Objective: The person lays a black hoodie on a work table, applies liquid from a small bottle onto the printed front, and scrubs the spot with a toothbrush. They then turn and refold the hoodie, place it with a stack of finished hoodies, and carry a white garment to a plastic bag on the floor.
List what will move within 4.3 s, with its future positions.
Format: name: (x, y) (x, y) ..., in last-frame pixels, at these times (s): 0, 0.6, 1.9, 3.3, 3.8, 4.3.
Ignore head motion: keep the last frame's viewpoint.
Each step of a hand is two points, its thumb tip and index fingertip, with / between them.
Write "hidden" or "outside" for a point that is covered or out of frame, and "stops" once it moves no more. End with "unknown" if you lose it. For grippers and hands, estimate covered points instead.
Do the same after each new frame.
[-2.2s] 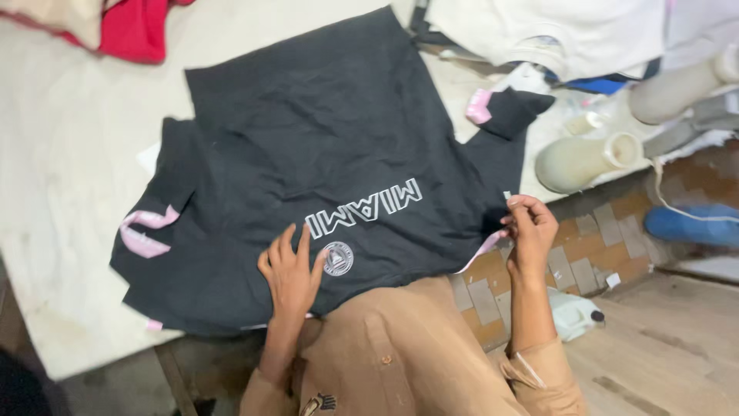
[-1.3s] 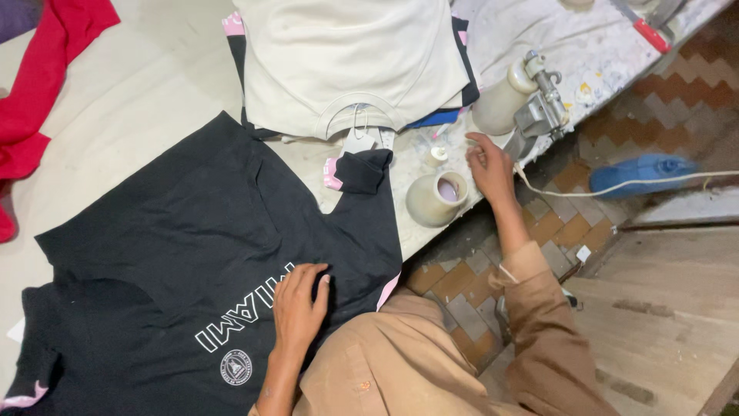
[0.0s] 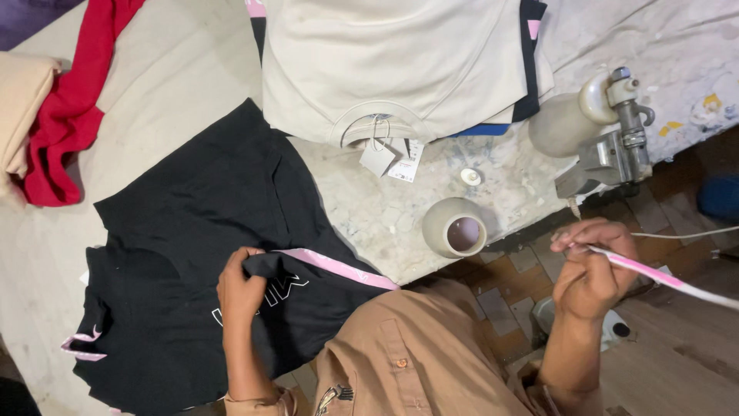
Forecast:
black MIAMI hoodie with pink trim: (208, 272) (234, 236) (229, 251) (263, 182) stops
pink and white toothbrush: (658, 277) (574, 254) (423, 236) (591, 286) (548, 226) (560, 209)
open beige plastic jar: (455, 228) (455, 228) (455, 228) (562, 227) (538, 175) (526, 166)
left hand: (260, 262)/(256, 253) (403, 215)/(387, 156) (407, 262)/(402, 223) (476, 217)/(469, 172) (434, 182)/(453, 138) (451, 128)/(456, 119)
right hand: (580, 247)/(580, 244) (544, 252)/(540, 246) (414, 244)/(421, 221) (534, 250)/(599, 232) (501, 210)/(563, 186) (553, 183)/(583, 180)

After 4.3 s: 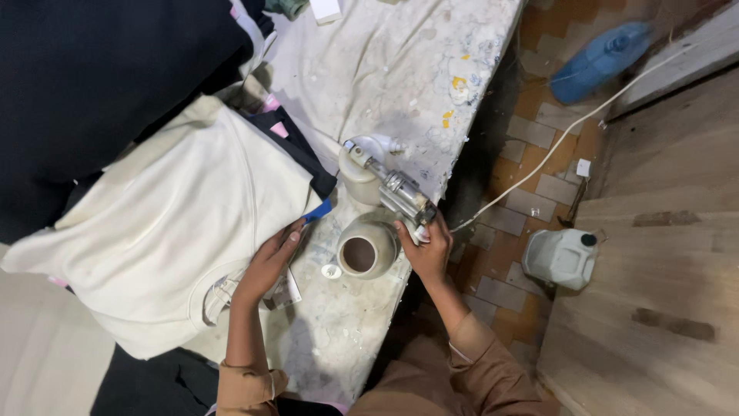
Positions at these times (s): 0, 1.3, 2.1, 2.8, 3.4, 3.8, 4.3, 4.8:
black MIAMI hoodie with pink trim: (156, 387) outside outside outside outside outside outside outside
pink and white toothbrush: (420, 235) hidden (348, 380) (371, 354) (387, 331) (340, 370) outside outside
small clear bottle with white nozzle: (381, 144) (404, 333) outside (313, 390) (340, 366) (296, 413) outside outside
left hand: (297, 235)/(302, 220) outside/(285, 409) outside/(280, 414) (348, 354)/(336, 320) outside outside outside outside
right hand: (399, 220)/(418, 203) (403, 304)/(398, 286) (316, 400)/(309, 370) (323, 361)/(324, 335) (350, 341)/(349, 320) (307, 380)/(308, 363) outside/(284, 414) outside

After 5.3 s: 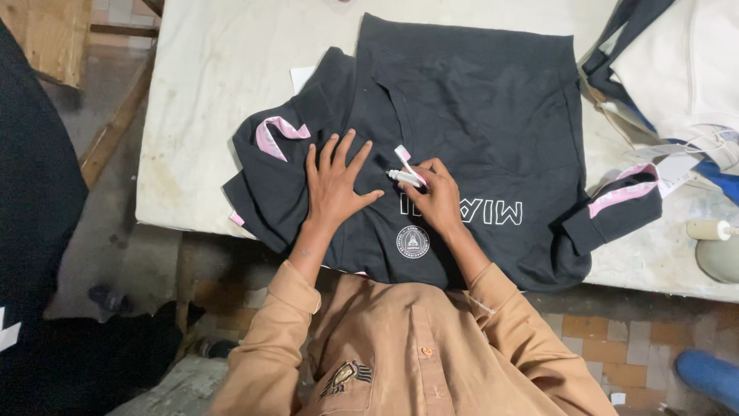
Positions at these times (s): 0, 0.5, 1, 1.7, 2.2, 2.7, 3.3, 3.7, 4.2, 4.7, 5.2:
pink and white toothbrush: (411, 168) (415, 161) (402, 165) (413, 166) (667, 257) (668, 285) (398, 172) (399, 188) (396, 179) (401, 184) (410, 174)
small clear bottle with white nozzle: (406, 178) (408, 172) (396, 174) (405, 173) (637, 245) (640, 257) stops
left hand: (379, 194)/(369, 142) (380, 191)/(366, 140) (378, 190)/(364, 138) (378, 188)/(363, 136) (376, 187)/(361, 141) (372, 185)/(366, 145) (367, 194)/(372, 135) (365, 198)/(373, 136) stops
right hand: (402, 185)/(405, 167) (403, 179)/(406, 162) (392, 182)/(394, 165) (404, 180)/(406, 167) (623, 238)/(651, 242) (640, 268)/(668, 268) (416, 185)/(405, 170) (405, 189)/(398, 175) (405, 184)/(397, 172) (412, 187)/(403, 175) (418, 180)/(408, 168)

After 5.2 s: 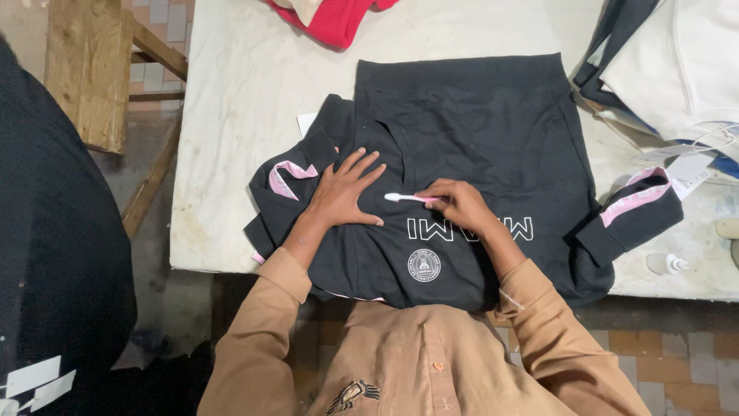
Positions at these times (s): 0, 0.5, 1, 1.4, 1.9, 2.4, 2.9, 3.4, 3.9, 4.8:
pink and white toothbrush: (419, 199) (412, 208) (410, 190) (410, 190) (414, 198) (428, 180) (409, 204) (410, 187) (405, 201) (398, 191)
right hand: (427, 204)/(417, 194) (421, 206)/(411, 194) (417, 200)/(409, 192) (417, 198)/(408, 191) (423, 201)/(413, 194) (436, 186)/(428, 178) (418, 203)/(409, 197) (417, 194)/(408, 186) (415, 195)/(409, 186) (403, 194)/(397, 187)

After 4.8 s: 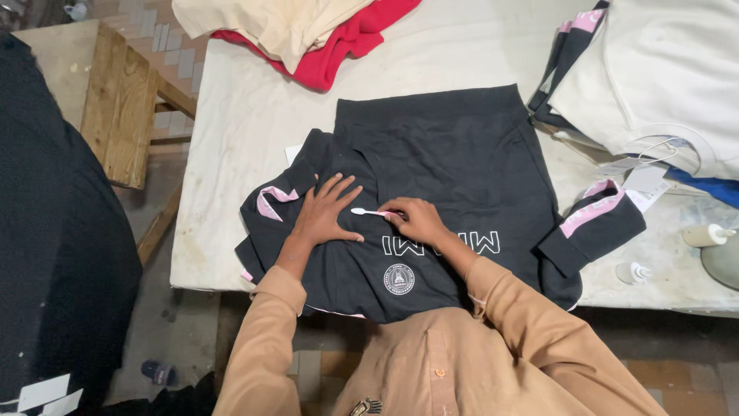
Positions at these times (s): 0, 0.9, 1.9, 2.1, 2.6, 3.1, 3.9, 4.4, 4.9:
pink and white toothbrush: (382, 214) (376, 221) (388, 214) (393, 208) (380, 216) (375, 214) (368, 218) stops
left hand: (361, 245)/(361, 188) (357, 242)/(354, 187) (357, 242)/(355, 188) (356, 242)/(354, 187) (360, 205)/(347, 165) (339, 160)/(324, 143) (326, 186)/(316, 169) (334, 214)/(338, 193) (356, 246)/(342, 202)
right hand: (386, 217)/(381, 210) (381, 223)/(375, 216) (391, 219)/(386, 213) (394, 214)/(388, 207) (387, 219)/(378, 213) (387, 222)/(381, 215) (381, 220)/(375, 214) (386, 217)/(379, 210) (401, 227)/(395, 222)

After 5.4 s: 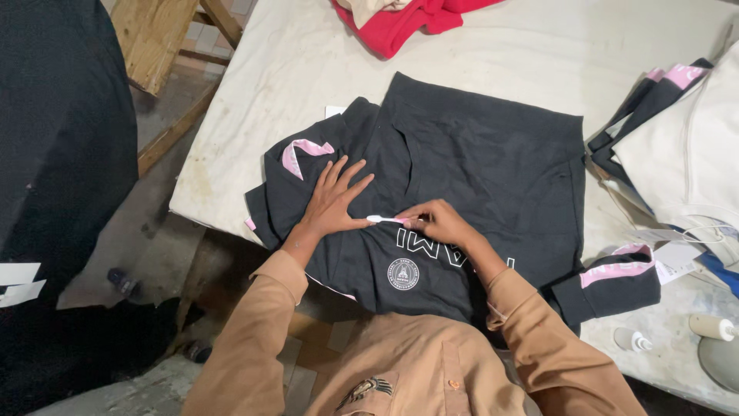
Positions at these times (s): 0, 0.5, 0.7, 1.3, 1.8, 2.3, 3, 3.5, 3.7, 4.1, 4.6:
pink and white toothbrush: (398, 220) (403, 200) (402, 209) (413, 209) (597, 236) (683, 387) (693, 358) stops
small clear bottle with white nozzle: (630, 340) (630, 340) (630, 340) (630, 340) (630, 340) (630, 340) (646, 349) (686, 351) stops
left hand: (372, 225)/(372, 176) (372, 223)/(372, 175) (372, 225)/(373, 175) (371, 222)/(372, 174) (387, 214)/(369, 178) (456, 291)/(455, 287) (449, 294)/(447, 290) (323, 240)/(317, 231) (293, 236)/(256, 225) (285, 232)/(257, 237) (317, 268)/(314, 270)
right hand: (406, 215)/(399, 207) (411, 202)/(406, 193) (408, 211)/(402, 203) (419, 205)/(415, 198) (578, 242)/(586, 231) (652, 392)/(663, 388) (624, 335)/(646, 332) (609, 319)/(648, 321) (574, 301)/(582, 285) outside (553, 338)/(559, 337)

